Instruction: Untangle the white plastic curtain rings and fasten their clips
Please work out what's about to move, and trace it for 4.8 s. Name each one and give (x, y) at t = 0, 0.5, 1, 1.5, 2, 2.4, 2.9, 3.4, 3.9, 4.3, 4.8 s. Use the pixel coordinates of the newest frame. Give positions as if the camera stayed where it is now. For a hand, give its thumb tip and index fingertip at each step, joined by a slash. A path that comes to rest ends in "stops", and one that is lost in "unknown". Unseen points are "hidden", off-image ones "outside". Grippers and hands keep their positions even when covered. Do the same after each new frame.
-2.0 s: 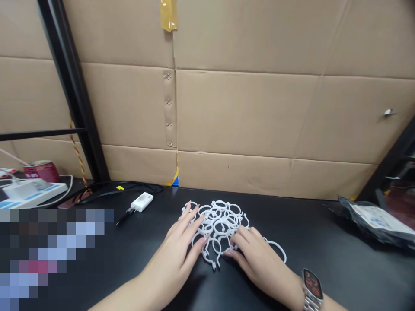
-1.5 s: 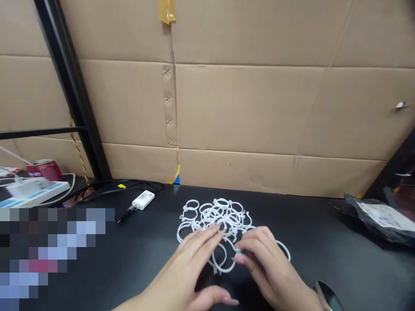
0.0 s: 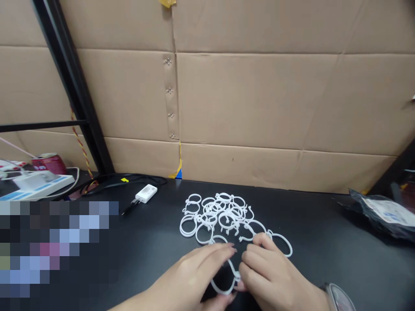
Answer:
white plastic curtain ring: (224, 276) (224, 278) (224, 284) (226, 291) (225, 284) (229, 300) (235, 298) stops
white plastic curtain ring: (245, 232) (245, 232) (245, 232) (245, 232) (245, 232) (245, 232) (252, 234) (237, 250) (220, 267) (221, 264) (221, 263)
left hand: (222, 291)/(236, 253) (220, 286)/(238, 255) (231, 305)/(242, 267) outside/(247, 264) (235, 309)/(244, 259) outside/(250, 276) (228, 282)/(238, 249) (222, 263)/(225, 228) (215, 255)/(230, 245) (212, 259)/(225, 263) (210, 257)/(224, 247)
right hand: (246, 272)/(249, 292) (242, 282)/(249, 295) (248, 283)/(251, 308) (248, 293)/outside (241, 281)/(253, 298) (255, 243)/(255, 231) (248, 239)/(252, 241) (247, 247)/(247, 249) (233, 278)/(229, 296) (230, 253)/(235, 278) (230, 253)/(237, 286)

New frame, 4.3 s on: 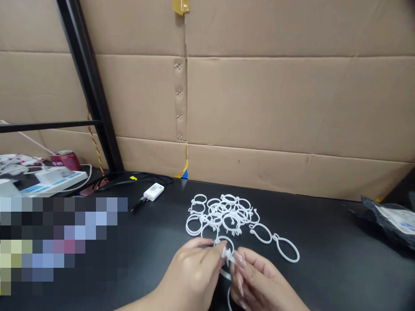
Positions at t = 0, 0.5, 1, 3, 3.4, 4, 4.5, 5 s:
white plastic curtain ring: (228, 263) (228, 262) (227, 265) (227, 271) (230, 268) (255, 237) (263, 287) (263, 288)
left hand: (219, 258)/(231, 264) (216, 256)/(230, 247) (216, 260)/(230, 262) (227, 266)/(237, 267) (221, 258)/(235, 250) (225, 266)/(236, 235) (223, 272)/(237, 238) (219, 262)/(233, 238)
right hand: (237, 254)/(242, 278) (238, 254)/(243, 287) (235, 255)/(250, 291) unknown

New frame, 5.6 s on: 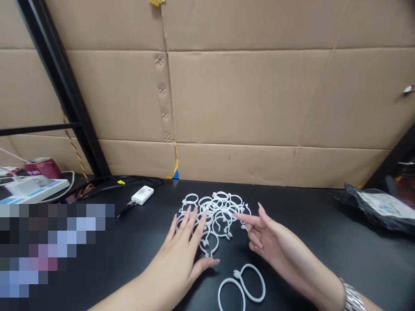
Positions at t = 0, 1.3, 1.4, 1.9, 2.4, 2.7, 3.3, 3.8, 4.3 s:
white plastic curtain ring: (182, 224) hidden hidden (193, 221) (196, 218) (206, 238) (219, 260) (220, 277) (213, 278)
left hand: (214, 258)/(210, 215) (198, 228)/(204, 207) (200, 228)/(207, 210) (202, 220)/(208, 217) (197, 209)/(204, 209) (207, 220)/(214, 217) (216, 247)/(222, 224) (211, 269)/(234, 243) (207, 264)/(227, 242)
right hand: (259, 207)/(238, 215) (258, 209)/(239, 223) (258, 209)/(239, 224) (255, 211)/(238, 225) (250, 217)/(236, 225) (234, 248)/(224, 234) (224, 277)/(218, 279) (220, 301)/(222, 304) (221, 292)/outside

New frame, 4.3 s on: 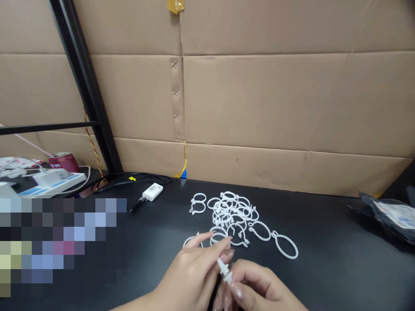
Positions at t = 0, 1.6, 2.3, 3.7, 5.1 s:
white plastic curtain ring: (224, 276) (222, 277) (230, 255) (254, 280) hidden
white plastic curtain ring: (193, 248) (193, 248) (193, 248) (199, 229) (228, 269)
left hand: (217, 262)/(237, 242) (222, 265)/(231, 255) (222, 256)/(234, 238) (198, 217)/(206, 201) (217, 256)/(239, 246)

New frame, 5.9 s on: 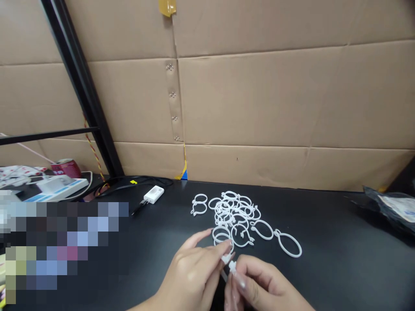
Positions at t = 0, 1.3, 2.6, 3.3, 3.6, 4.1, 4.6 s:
white plastic curtain ring: (228, 270) (231, 277) (229, 264) (251, 271) stops
left hand: (218, 258)/(236, 247) (224, 268)/(234, 268) (226, 263)/(237, 254) (223, 258)/(229, 220) (213, 242)/(222, 215) (219, 248)/(225, 221) (219, 250)/(228, 230)
right hand: (234, 277)/(237, 305) (231, 264)/(242, 290) unknown

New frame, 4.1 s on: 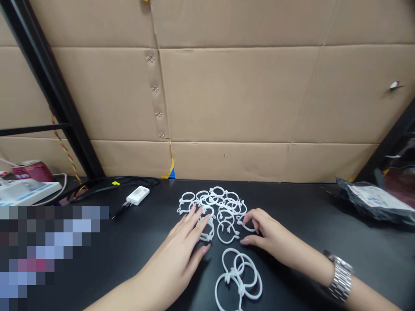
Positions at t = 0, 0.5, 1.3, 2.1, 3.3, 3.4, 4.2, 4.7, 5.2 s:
white plastic curtain ring: (249, 223) (248, 222) (235, 228) (232, 224) (231, 224) (231, 225) (229, 229) (229, 248) (240, 224)
left hand: (205, 245)/(210, 217) (204, 247)/(214, 226) (205, 248)/(216, 224) (207, 252)/(218, 227) (212, 256)/(230, 238) (212, 255)/(230, 242) (215, 265)/(235, 257) (229, 283)/(246, 278) (227, 283)/(245, 276)
right hand: (244, 239)/(246, 228) (247, 224)/(254, 230) (239, 225)/(243, 240) (235, 223)/(239, 235) (233, 224)/(238, 240) (232, 223)/(238, 238) (232, 230)/(238, 247) (239, 259)/(239, 275) (240, 225)/(245, 238)

